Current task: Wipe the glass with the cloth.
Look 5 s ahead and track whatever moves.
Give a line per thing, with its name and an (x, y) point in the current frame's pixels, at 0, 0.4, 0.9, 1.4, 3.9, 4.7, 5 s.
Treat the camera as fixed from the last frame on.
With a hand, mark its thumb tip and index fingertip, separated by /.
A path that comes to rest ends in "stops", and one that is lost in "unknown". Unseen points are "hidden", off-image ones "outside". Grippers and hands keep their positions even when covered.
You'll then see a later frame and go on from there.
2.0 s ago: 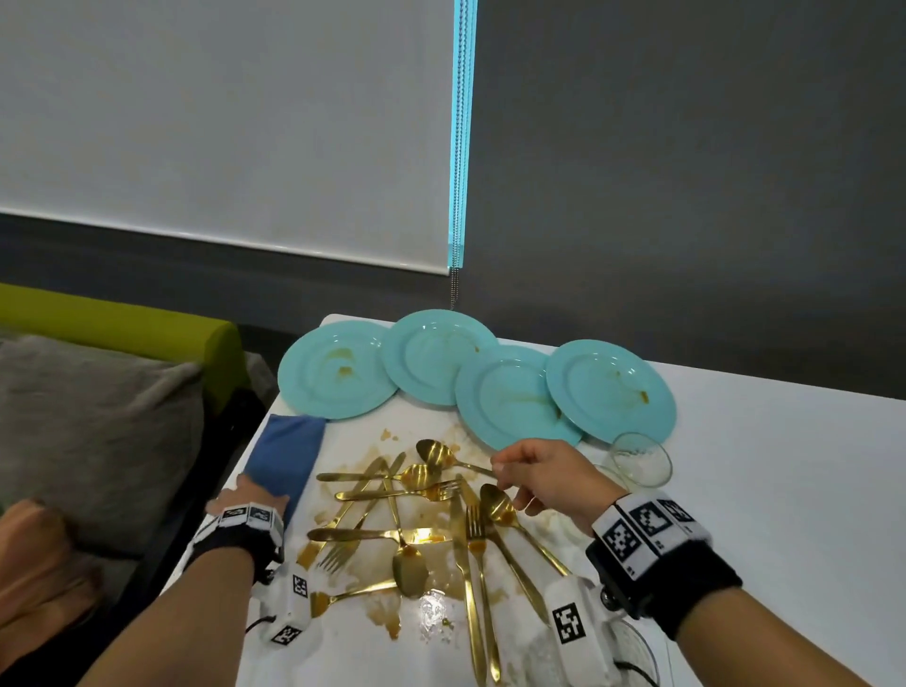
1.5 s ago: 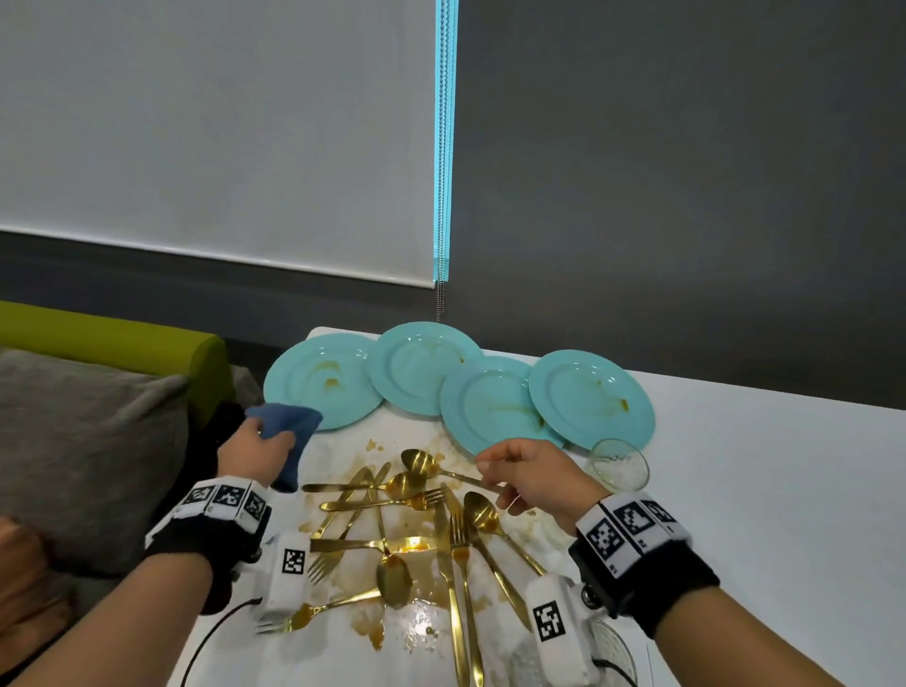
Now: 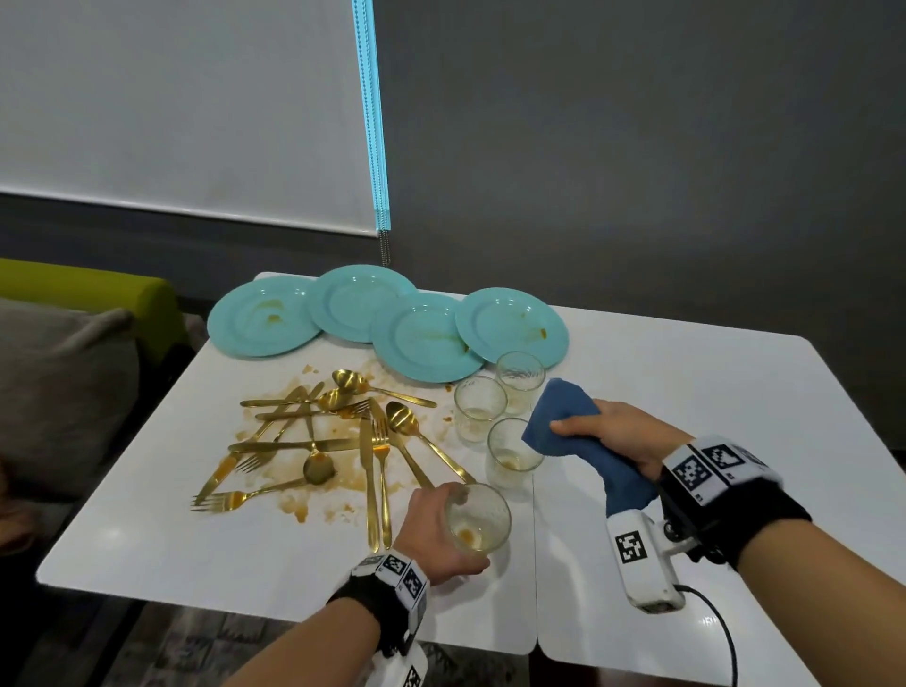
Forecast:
blue cloth: (583, 439) (590, 389) (494, 360) (525, 438) (530, 487) (575, 410) (509, 474)
clear drinking glass: (477, 518) (501, 439) (475, 377) (496, 386) (498, 422) (474, 406) (478, 414)
left hand: (489, 562)/(466, 491) (517, 482)/(490, 407) (495, 415)/(501, 363) (492, 432)/(519, 353) (491, 461)/(531, 388) (459, 436)/(509, 381) (463, 451)/(511, 386)
right hand: (549, 426)/(552, 426) (561, 390)/(561, 380) (489, 370)/(483, 386) (486, 388)/(480, 381) (485, 427)/(481, 423) (490, 425)/(478, 421) (476, 419)/(473, 412)

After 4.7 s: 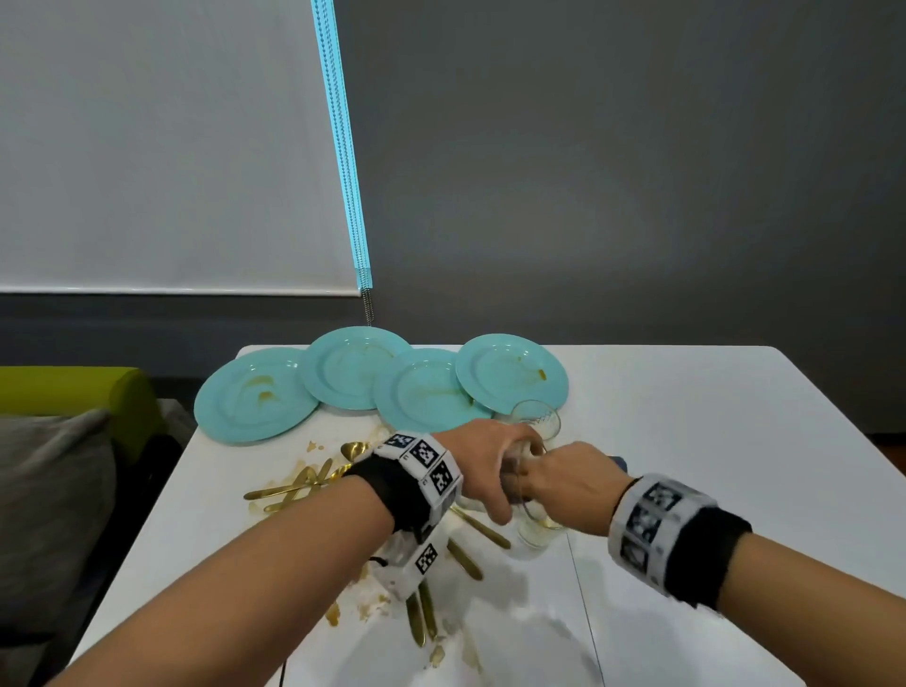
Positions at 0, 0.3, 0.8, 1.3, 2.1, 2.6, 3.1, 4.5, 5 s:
blue cloth: (617, 465) (560, 540) (555, 541) (521, 403) (406, 443) (418, 442) (543, 424) (581, 552) (462, 584)
clear drinking glass: (512, 473) (516, 479) (506, 476) (420, 442) (200, 470) (204, 463) stops
clear drinking glass: (537, 525) (537, 525) (537, 525) (537, 525) (537, 525) (537, 525) (537, 525) (545, 486) (429, 516)
left hand: (505, 508)/(541, 441) (509, 523)/(543, 445) (504, 517)/(532, 438) (431, 478)/(418, 404) (242, 480)/(185, 458) (240, 465)/(135, 460) (485, 512)/(450, 454) (554, 531)/(535, 454) (427, 573)/(436, 481)
right hand: (534, 492)/(520, 488) (517, 486)/(508, 477) (504, 479)/(496, 474) (507, 383)/(501, 382) (379, 419)/(382, 420) (399, 417)/(396, 419) (525, 402)/(524, 399) (528, 497)/(522, 490) (408, 528)/(403, 533)

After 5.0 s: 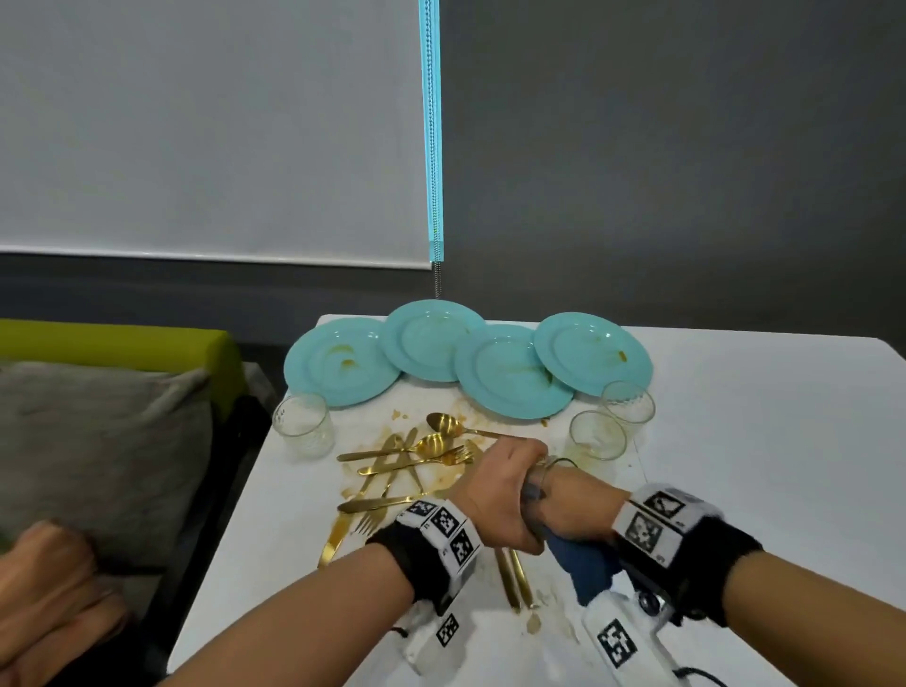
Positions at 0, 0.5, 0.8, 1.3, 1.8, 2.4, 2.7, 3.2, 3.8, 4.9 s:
blue cloth: (580, 558) (542, 539) (571, 448) (549, 510) (541, 533) (493, 472) (512, 420) (496, 445) (501, 456) (688, 440)
clear drinking glass: (539, 490) (517, 486) (480, 458) (529, 461) (510, 478) (441, 447) (389, 469) (286, 478) stops
left hand: (541, 544)/(544, 456) (520, 536)/(518, 452) (489, 501)/(474, 425) (535, 499)/(527, 424) (511, 525)/(517, 443) (463, 489)/(438, 416) (410, 509)/(372, 441) (323, 495)/(270, 466) (323, 487)/(227, 469) (620, 474)/(554, 419)
right hand: (522, 500)/(514, 504) (490, 488)/(474, 478) (541, 416)/(536, 424) (504, 466)/(501, 459) (500, 480)/(490, 473) (465, 442)/(460, 437) (497, 393)/(496, 394) (482, 422)/(483, 421) (483, 433)/(483, 427) (663, 422)/(663, 424)

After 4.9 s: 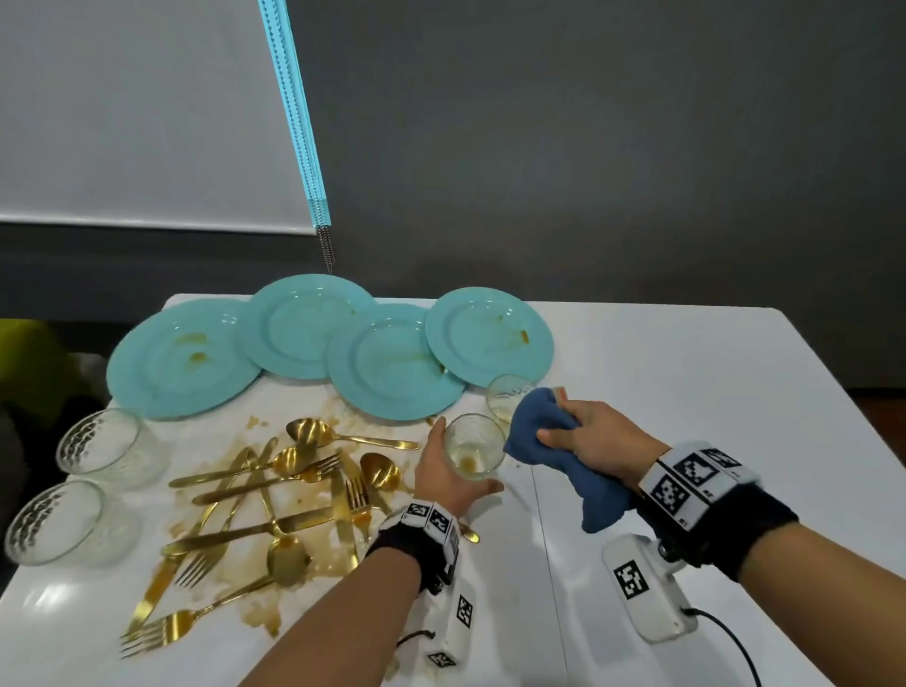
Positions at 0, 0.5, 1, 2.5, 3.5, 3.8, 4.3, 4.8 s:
blue cloth: (563, 453) (499, 461) (505, 602) (449, 567) (530, 533) (473, 602) (530, 519) (448, 594)
clear drinking glass: (473, 446) (499, 471) (439, 544) (418, 511) (422, 571) (436, 541) (416, 547) (420, 521)
left hand: (501, 482)/(438, 418) (520, 520)/(507, 442) (446, 587)/(474, 482) (416, 558)/(431, 457) (417, 611)/(458, 507) (437, 584)/(455, 479) (410, 593)/(444, 487) (424, 573)/(436, 463)
right hand: (539, 433)/(540, 434) (504, 485)/(491, 473) (455, 543)/(456, 528) (390, 526)/(372, 518) (487, 641)/(471, 617) (417, 539)/(402, 530) (464, 598)/(441, 582) (394, 537)/(382, 553)

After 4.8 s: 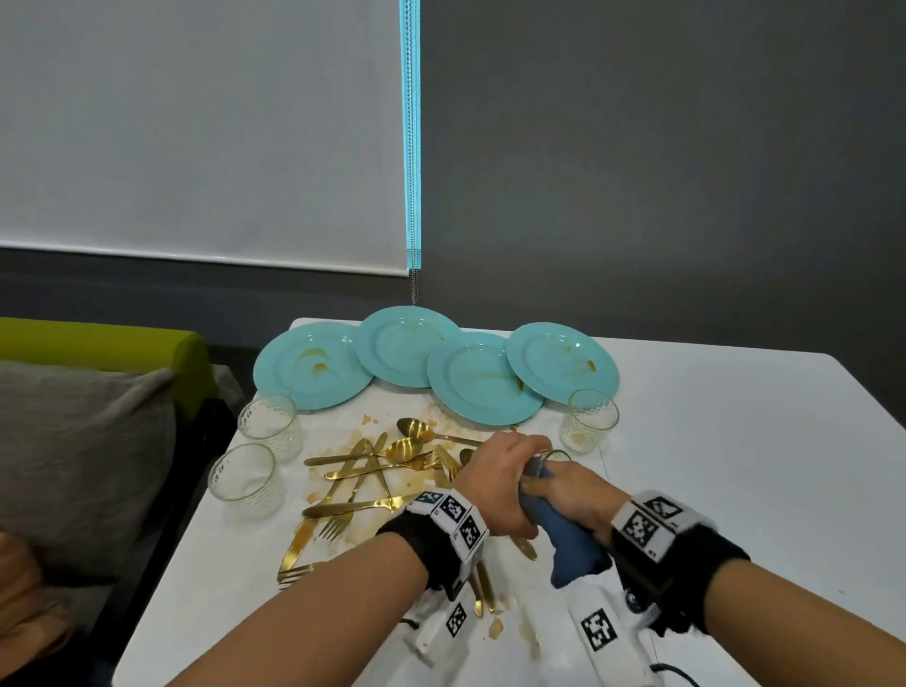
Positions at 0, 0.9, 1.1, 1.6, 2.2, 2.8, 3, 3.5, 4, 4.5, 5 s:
blue cloth: (566, 535) (606, 497) (579, 571) (612, 496) (532, 470) (480, 487) (481, 486) (485, 483) (491, 488) (505, 470) (652, 421)
clear drinking glass: (539, 479) (527, 520) (528, 510) (534, 515) (428, 503) (250, 546) (230, 540) (217, 539) (218, 546) stops
left hand: (538, 527)/(543, 442) (513, 560)/(544, 490) (528, 551)/(548, 471) (521, 557)/(551, 484) (446, 555)/(425, 459) (293, 588)/(247, 521) (270, 574)/(224, 522) (254, 568)/(203, 522) (259, 579)/(182, 532) (329, 472)/(238, 415) (576, 445)/(524, 386)
right hand: (517, 492)/(512, 499) (530, 523)/(520, 512) (519, 515)/(505, 507) (577, 615)/(565, 569) (512, 446)/(503, 435) (464, 470)/(462, 464) (463, 469)/(461, 465) (465, 464)/(465, 461) (472, 473)/(470, 466) (483, 453)/(484, 448) (637, 406)/(629, 398)

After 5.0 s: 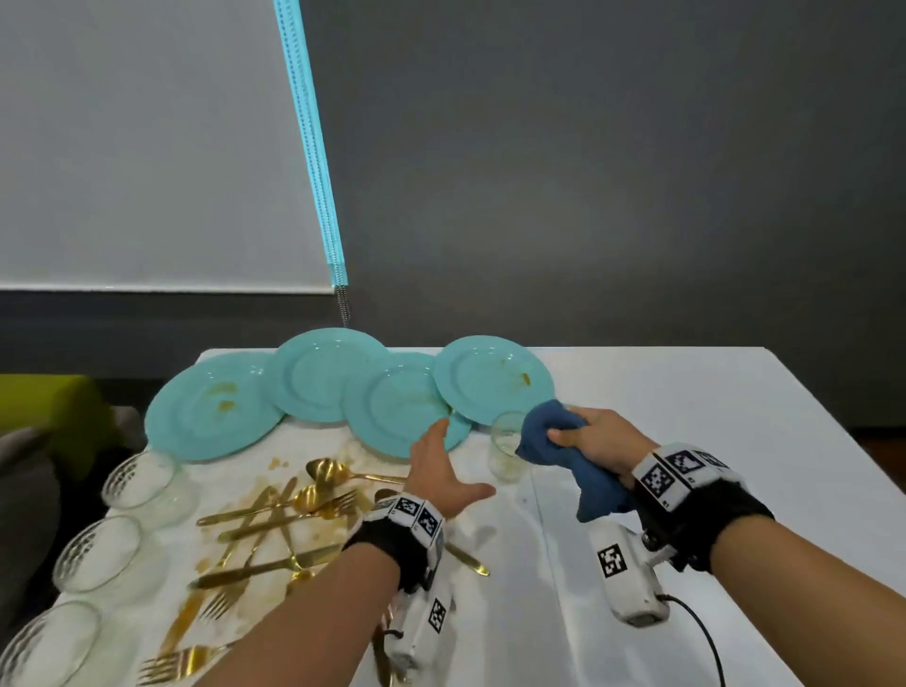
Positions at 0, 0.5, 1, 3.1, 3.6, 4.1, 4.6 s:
blue cloth: (569, 453) (619, 428) (592, 425) (519, 607) (538, 607) (511, 573) (484, 539)
clear drinking glass: (510, 445) (518, 440) (567, 447) (491, 560) (500, 563) (484, 554) (406, 546)
left hand: (494, 483)/(441, 418) (546, 470)/(492, 427) (587, 482)/(555, 426) (496, 627)/(506, 520) (498, 615)/(518, 522) (470, 608)/(503, 511) (436, 598)/(415, 493)
right hand: (551, 439)/(546, 428) (607, 403)/(600, 408) (602, 450)/(577, 417) (481, 574)/(475, 553) (505, 574)/(496, 549) (486, 571)/(486, 579) (487, 566)/(461, 568)

